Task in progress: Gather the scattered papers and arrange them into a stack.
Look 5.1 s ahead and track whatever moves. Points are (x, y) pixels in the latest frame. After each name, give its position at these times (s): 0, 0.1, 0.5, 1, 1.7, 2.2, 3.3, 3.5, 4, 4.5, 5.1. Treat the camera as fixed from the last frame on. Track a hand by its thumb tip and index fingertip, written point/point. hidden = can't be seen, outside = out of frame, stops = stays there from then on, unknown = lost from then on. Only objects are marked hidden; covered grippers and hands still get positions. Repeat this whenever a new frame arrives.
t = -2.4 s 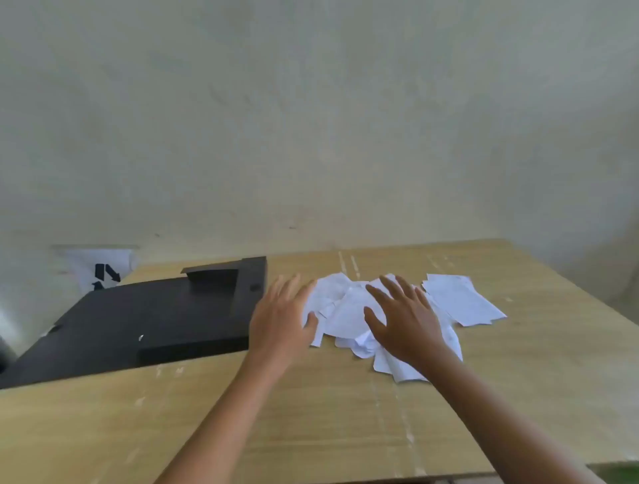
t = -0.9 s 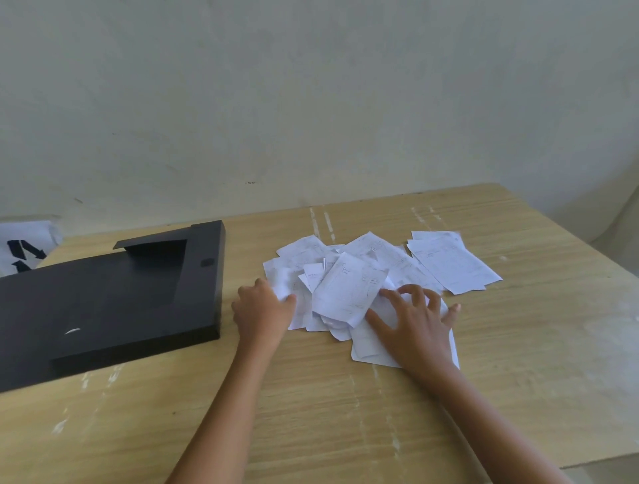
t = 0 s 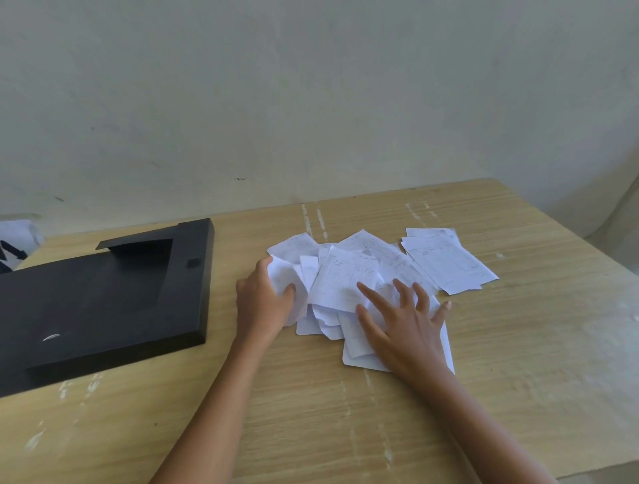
pile of white paper slips: (345, 289) (346, 289) (347, 289) (349, 292) (377, 300) (384, 306) (382, 309) (378, 312) (379, 327) (382, 327) (385, 326)
left hand: (289, 281)/(270, 259) (282, 282)/(264, 260) (276, 271)/(263, 245) (300, 266)/(280, 247) (338, 261)/(325, 246) (363, 280)/(347, 257) (366, 269)/(350, 250) (337, 260)/(326, 246) (352, 298)/(329, 267) (370, 296)/(335, 288) (374, 303)/(332, 284)
right hand: (361, 305)/(362, 277) (358, 310)/(361, 283) (363, 313)/(360, 287) (373, 298)/(379, 272) (425, 274)/(421, 286) (435, 253)/(435, 243) (428, 272)/(417, 252) (432, 272)/(433, 260) (401, 329)/(428, 271) (401, 327)/(433, 278) (400, 330)/(436, 275)

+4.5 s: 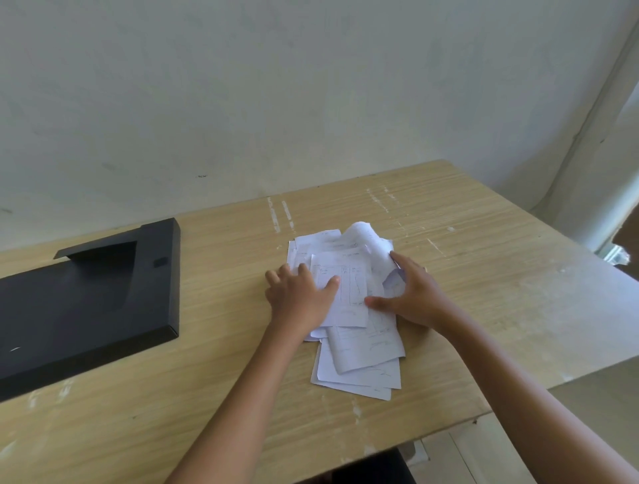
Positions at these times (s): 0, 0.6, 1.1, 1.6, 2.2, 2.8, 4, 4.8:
pile of white paper slips: (347, 302) (349, 301) (347, 298) (349, 300) (345, 294) (342, 290) (342, 290) (219, 190)
left hand: (335, 276)/(303, 272) (340, 282)/(300, 269) (334, 274)/(302, 262) (340, 284)/(328, 280) (335, 275)/(318, 269) (333, 275)/(324, 269) (331, 274)/(324, 267) (207, 205)/(202, 193)
right hand: (365, 301)/(392, 254) (364, 304)/(394, 251) (363, 294)/(394, 244) (365, 293)/(394, 244) (401, 251)/(407, 241) (372, 260)/(383, 270) (369, 268)/(372, 257) (266, 195)/(263, 186)

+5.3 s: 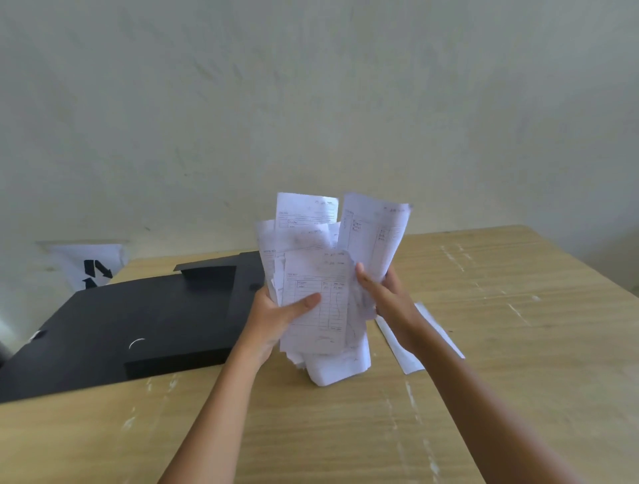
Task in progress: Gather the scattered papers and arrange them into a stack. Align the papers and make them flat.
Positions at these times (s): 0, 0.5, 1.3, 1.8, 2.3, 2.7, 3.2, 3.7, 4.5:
pile of white paper slips: (327, 284) (331, 296) (333, 323) (334, 325) (333, 319) (357, 265) (361, 282) (360, 288) (358, 294)
single white paper slip: (411, 344) (411, 344) (411, 344) (417, 337) (358, 312) hidden hidden hidden hidden
left hand: (321, 295)/(310, 278) (329, 299)/(315, 289) (336, 312)/(320, 302) (336, 323)/(319, 310) (327, 300)/(318, 298) (345, 263)/(326, 251) (346, 288)/(338, 276) (358, 295)/(330, 271) (356, 308)/(341, 298)
right hand: (354, 266)/(351, 253) (366, 267)/(355, 264) (353, 331)/(378, 352) (411, 334)/(434, 324) (344, 315)/(375, 291) (354, 281)/(378, 256) (362, 299)/(372, 283) (358, 296)/(373, 279) (361, 305)/(369, 291)

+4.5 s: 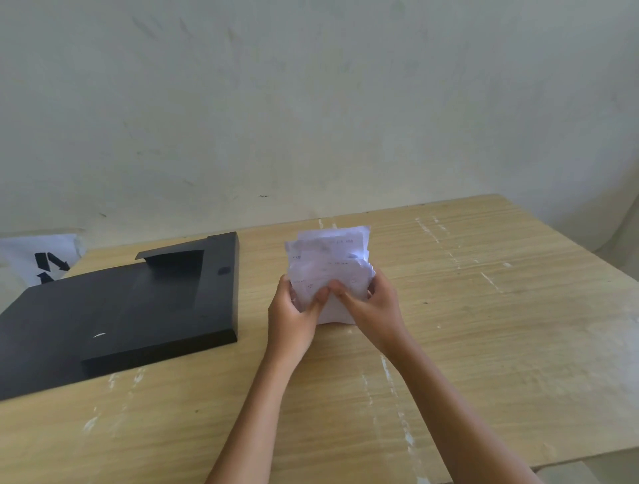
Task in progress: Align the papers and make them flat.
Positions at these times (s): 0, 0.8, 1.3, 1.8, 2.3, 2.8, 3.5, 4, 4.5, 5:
pile of white paper slips: (329, 271) (344, 271) (335, 282) (329, 277) (329, 281) (334, 283) (329, 280) (339, 298) (333, 291) (329, 295)
left hand: (329, 286)/(313, 276) (347, 265)/(331, 230) (337, 266)/(314, 221) (323, 285)/(309, 270) (319, 297)/(313, 285) (318, 298)/(309, 293) (308, 280)/(309, 277) (333, 291)/(330, 270) (318, 284)/(291, 270) (308, 289)/(298, 273)
right hand: (332, 283)/(341, 268) (333, 289)/(337, 276) (332, 287)/(337, 277) (336, 276)/(338, 263) (341, 288)/(342, 282) (349, 297)/(346, 288) (345, 292)/(360, 272) (358, 291)/(360, 288) (350, 283)/(357, 278) (356, 280)/(366, 279)

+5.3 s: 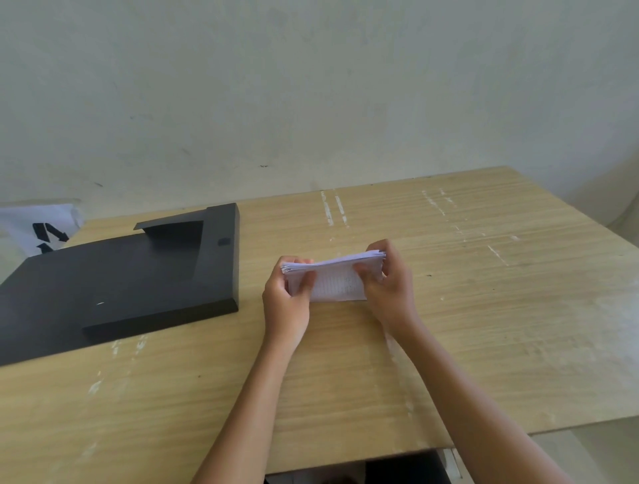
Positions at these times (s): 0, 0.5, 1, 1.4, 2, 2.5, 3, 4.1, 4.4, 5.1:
pile of white paper slips: (333, 275) (335, 269) (332, 268) (334, 264) (334, 259) (333, 257) (334, 257) (333, 257) (332, 256) (330, 264)
left hand: (311, 273)/(309, 267) (309, 274)/(303, 267) (305, 278)/(298, 283) (308, 277)/(300, 283) (335, 250)/(334, 211) (325, 258)/(322, 247) (312, 247)/(304, 237) (314, 232)/(321, 256) (313, 229)/(321, 255) (308, 234)/(319, 251)
right hand: (359, 267)/(367, 261) (342, 281)/(368, 254) (353, 273)/(362, 266) (361, 267)/(364, 260) (353, 244)/(348, 240) (344, 226)/(339, 238) (347, 219)/(346, 238) (344, 228)/(350, 252) (343, 227)/(346, 252) (341, 239)/(344, 251)

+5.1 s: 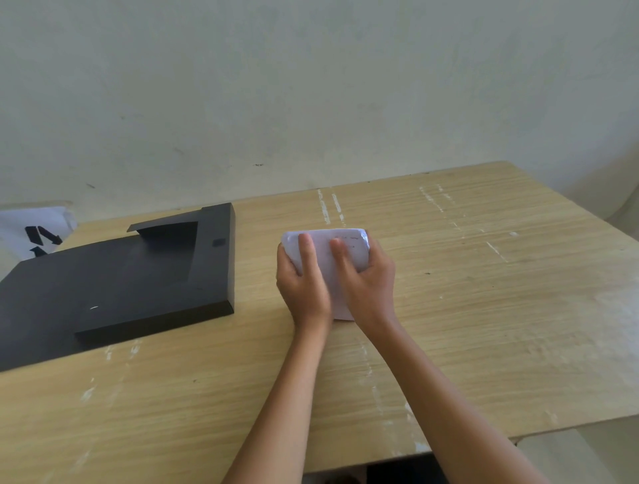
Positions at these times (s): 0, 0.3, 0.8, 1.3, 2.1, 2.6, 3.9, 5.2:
pile of white paper slips: (326, 264) (334, 265) (337, 261) (336, 260) (349, 258) (351, 262) (357, 266) (342, 252)
left hand: (303, 234)/(314, 251) (331, 259)/(314, 238) (335, 272)/(324, 263) (344, 270)/(312, 233) (362, 261)/(334, 209) (328, 254)/(343, 224) (359, 247)/(358, 206) (331, 269)/(323, 255)
right hand: (336, 239)/(340, 251) (342, 238)/(346, 244) (340, 266)/(344, 253) (343, 277)/(350, 283) (345, 281)/(350, 281) (339, 283)/(347, 281) (347, 276)/(354, 278) (355, 272)/(355, 262)

